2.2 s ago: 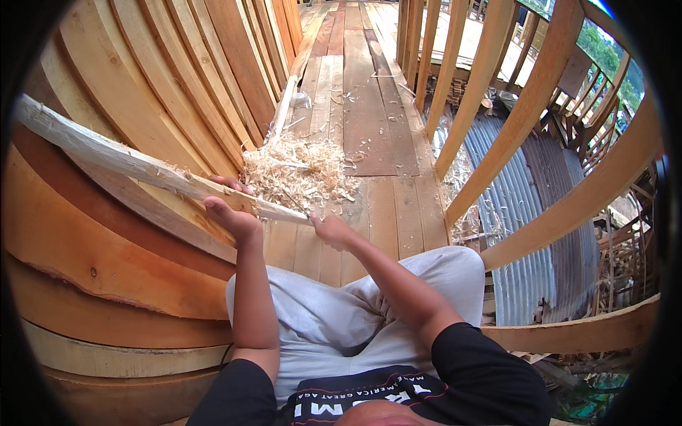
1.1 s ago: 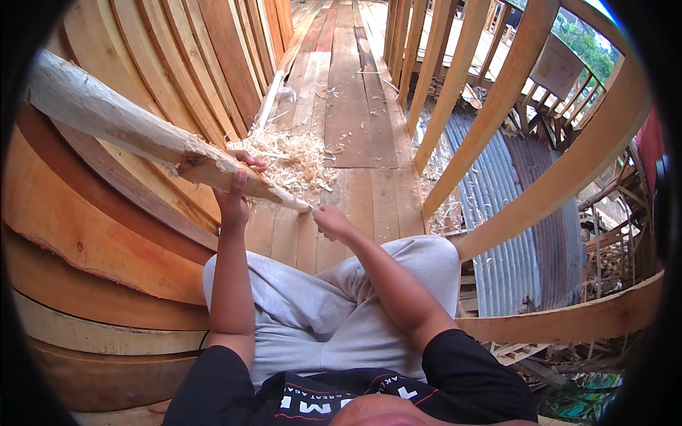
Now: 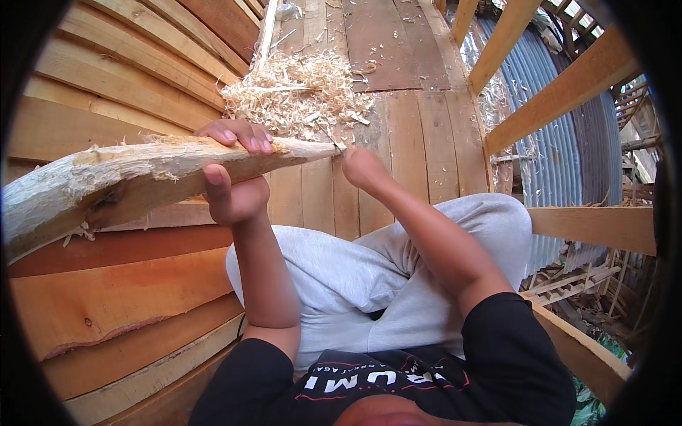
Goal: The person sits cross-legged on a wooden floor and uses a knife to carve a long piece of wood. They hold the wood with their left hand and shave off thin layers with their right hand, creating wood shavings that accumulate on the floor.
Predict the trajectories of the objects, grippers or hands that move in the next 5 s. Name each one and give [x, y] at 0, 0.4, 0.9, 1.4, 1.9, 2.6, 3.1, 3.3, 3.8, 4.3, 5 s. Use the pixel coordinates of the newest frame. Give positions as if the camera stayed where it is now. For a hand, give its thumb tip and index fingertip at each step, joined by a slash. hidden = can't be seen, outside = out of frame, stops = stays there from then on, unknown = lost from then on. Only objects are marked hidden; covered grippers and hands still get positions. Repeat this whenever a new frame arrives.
long carved wooden stick: [192, 162] [176, 169] [180, 176] [183, 166] [187, 160] [180, 167] [176, 168] [180, 169] [176, 165] [195, 165] [200, 165]
knife: [338, 147] [308, 155] [296, 157] [301, 148] [323, 148] [308, 148] [300, 147] [328, 148] [331, 147] [310, 153] [309, 153]
left hand: [200, 180]/[224, 141] [176, 191]/[201, 151] [176, 208]/[200, 163] [173, 201]/[198, 152] [161, 191]/[188, 143] [163, 203]/[188, 150] [162, 203]/[190, 154] [155, 200]/[182, 153] [157, 190]/[180, 141] [176, 144]/[182, 151] [180, 146]/[181, 149]
right hand: [342, 145]/[346, 164] [324, 143]/[334, 170] [315, 150]/[325, 176] [323, 146]/[329, 174] [332, 156]/[341, 172] [317, 155]/[330, 172] [317, 154]/[329, 170] [337, 157]/[347, 174] [341, 156]/[352, 170] [321, 164]/[331, 179] [315, 165]/[328, 181]

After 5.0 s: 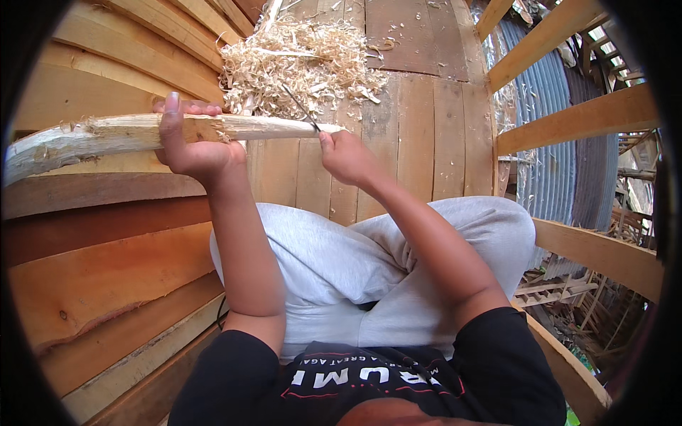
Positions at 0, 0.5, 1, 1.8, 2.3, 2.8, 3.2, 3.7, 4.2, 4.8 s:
long carved wooden stick: [192, 129] [191, 129] [197, 128] [166, 136] [171, 140] [174, 132] [169, 135] [165, 134] [171, 134] [163, 137]
knife: [314, 126] [335, 129] [335, 128] [346, 142] [344, 140] [344, 132] [346, 136] [351, 143] [358, 148] [357, 143]
left hand: [171, 104]/[172, 108] [168, 99]/[175, 108] [175, 99]/[174, 107] [183, 104]/[180, 111] [189, 109]/[185, 115] [209, 97]/[200, 105] [191, 102]/[185, 108] [185, 104]/[189, 115] [195, 103]/[187, 107] [184, 107]/[185, 114]
right hand: [321, 140]/[331, 159] [342, 136]/[353, 153] [343, 135]/[358, 161] [354, 154]/[370, 167] [351, 153]/[366, 163] [347, 140]/[357, 152] [348, 142]/[360, 154] [357, 156]/[365, 162] [362, 163]/[370, 166] [364, 161]/[370, 164]

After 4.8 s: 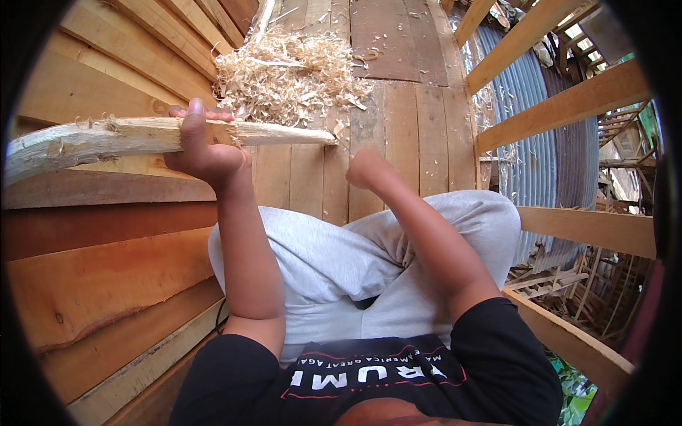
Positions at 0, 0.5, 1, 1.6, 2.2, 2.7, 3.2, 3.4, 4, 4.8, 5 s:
long carved wooden stick: [170, 134] [169, 133] [163, 138] [161, 140] [165, 139] [172, 156] [165, 161] stops
knife: [346, 148] [347, 147] [338, 132] [329, 128] [334, 131] [354, 113] [347, 108] [350, 116] [337, 117] stops
left hand: [193, 106]/[192, 113] [194, 102]/[188, 113] [182, 107]/[187, 118] [180, 108]/[184, 117] [183, 107]/[187, 116] [143, 129]/[148, 138] [131, 131]/[135, 141] [130, 132]/[136, 143] [131, 130]/[135, 141] [136, 126]/[136, 140] [135, 125]/[137, 139]
right hand: [353, 165]/[359, 168] [358, 161]/[358, 160] [344, 142]/[350, 151] [334, 137]/[336, 156] [337, 131]/[345, 150] [356, 115]/[364, 138] [355, 117]/[362, 123] [357, 127]/[363, 123] [346, 125]/[375, 135] stops

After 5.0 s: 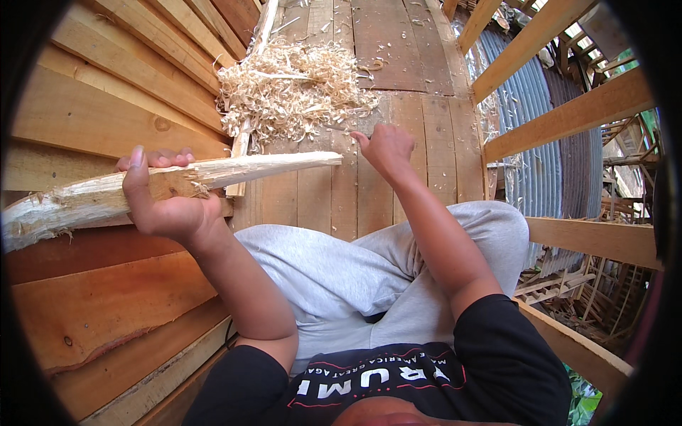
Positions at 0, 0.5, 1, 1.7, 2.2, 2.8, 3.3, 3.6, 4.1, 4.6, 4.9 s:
long carved wooden stick: [170, 182] [172, 182] [174, 183] [170, 182] [124, 162] [115, 175] [123, 173] [127, 167] [130, 161] [138, 156] [136, 156]
knife: [345, 131] [358, 123] [352, 142] [399, 87] [453, 95] [360, 208] [363, 163] [359, 200] [382, 181] [373, 165] [373, 161]
left hand: [137, 150]/[140, 164] [138, 153]/[143, 154] [140, 150]/[140, 160] [139, 151]/[145, 157] [156, 133]/[148, 141] [140, 148]/[135, 154] [157, 143]/[149, 149] [161, 138]/[150, 145] [164, 134]/[153, 139] [174, 128]/[164, 133] [172, 131]/[162, 136]
right hand: [355, 137]/[381, 143] [366, 131]/[373, 126] [352, 161]/[355, 156] [393, 104]/[399, 94] [469, 110]/[465, 102] [378, 197]/[365, 198] [382, 168]/[372, 160] [375, 194]/[364, 188] [394, 168]/[387, 159] [389, 162]/[386, 151] [390, 158]/[386, 148]

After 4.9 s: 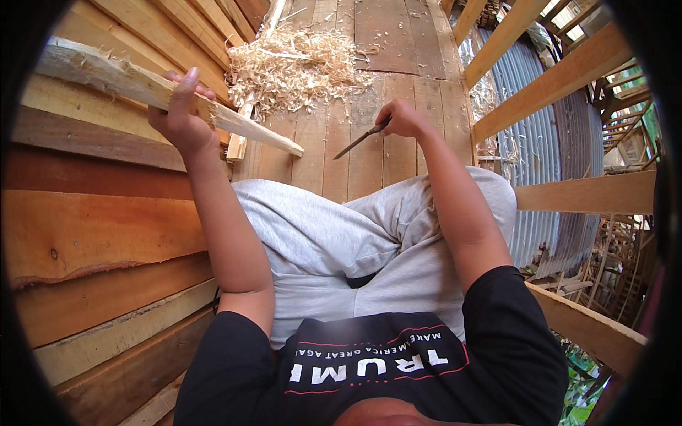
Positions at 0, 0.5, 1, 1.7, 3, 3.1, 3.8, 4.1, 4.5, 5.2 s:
long carved wooden stick: [157, 91] [155, 93] [165, 86] [159, 97] [167, 95] [167, 96] [164, 98] [170, 94] [169, 96] [180, 93]
knife: [365, 135] [378, 136] [387, 105] [403, 98] [358, 128] [358, 124] [359, 122] [365, 108] [348, 121] [351, 114]
left hand: [189, 73]/[180, 78] [193, 75]/[182, 79] [198, 73]/[189, 76] [189, 78]/[179, 80] [205, 78]/[191, 77] [206, 77]/[192, 76] [207, 79]/[190, 78] [210, 75]/[193, 76] [210, 75]/[193, 76] [223, 76]/[207, 75]
right hand: [382, 133]/[379, 124] [395, 129]/[391, 118] [402, 117]/[401, 106] [418, 117]/[417, 107] [376, 128]/[371, 120] [377, 122]/[372, 115] [378, 120]/[374, 114] [378, 115]/[377, 108] [367, 124]/[360, 117] [373, 117]/[369, 112]

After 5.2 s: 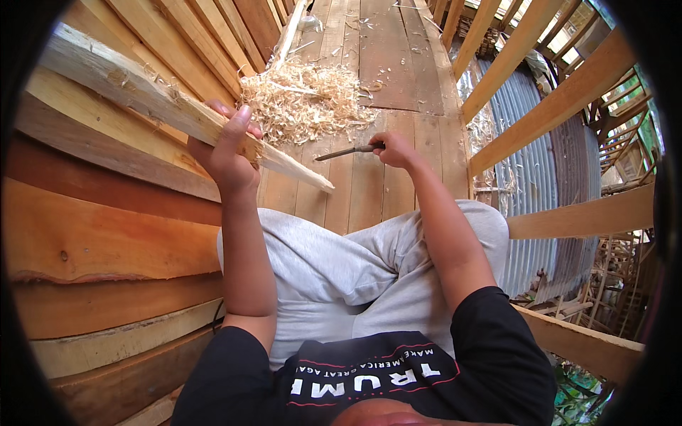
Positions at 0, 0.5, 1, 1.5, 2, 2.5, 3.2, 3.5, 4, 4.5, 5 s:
long carved wooden stick: [202, 122] [208, 127] [249, 80] [258, 33] [328, 13] [228, 52] [218, 92] [219, 98] [214, 99] [203, 104] [220, 83]
knife: [355, 149] [354, 148] [359, 149] [358, 141] [387, 135] [389, 150] [339, 156] [323, 150] [340, 159] stops
left hand: [243, 111]/[227, 108] [258, 116]/[238, 114] [299, 88]/[284, 94] [308, 65]/[288, 64] [355, 49]/[330, 46] [267, 58]/[255, 59] [246, 77]/[240, 85] [241, 80]/[235, 88] [236, 77]/[231, 88] [222, 77]/[208, 90] [237, 81]/[233, 73]
right hand: [376, 152]/[372, 147] [372, 152]/[368, 149] [376, 153]/[373, 149] [371, 148]/[376, 151] [385, 139]/[385, 152] [384, 150]/[384, 160] [344, 158]/[351, 174] [340, 151]/[341, 174] [345, 156]/[351, 174] [340, 154]/[342, 175] [337, 163]/[341, 182]

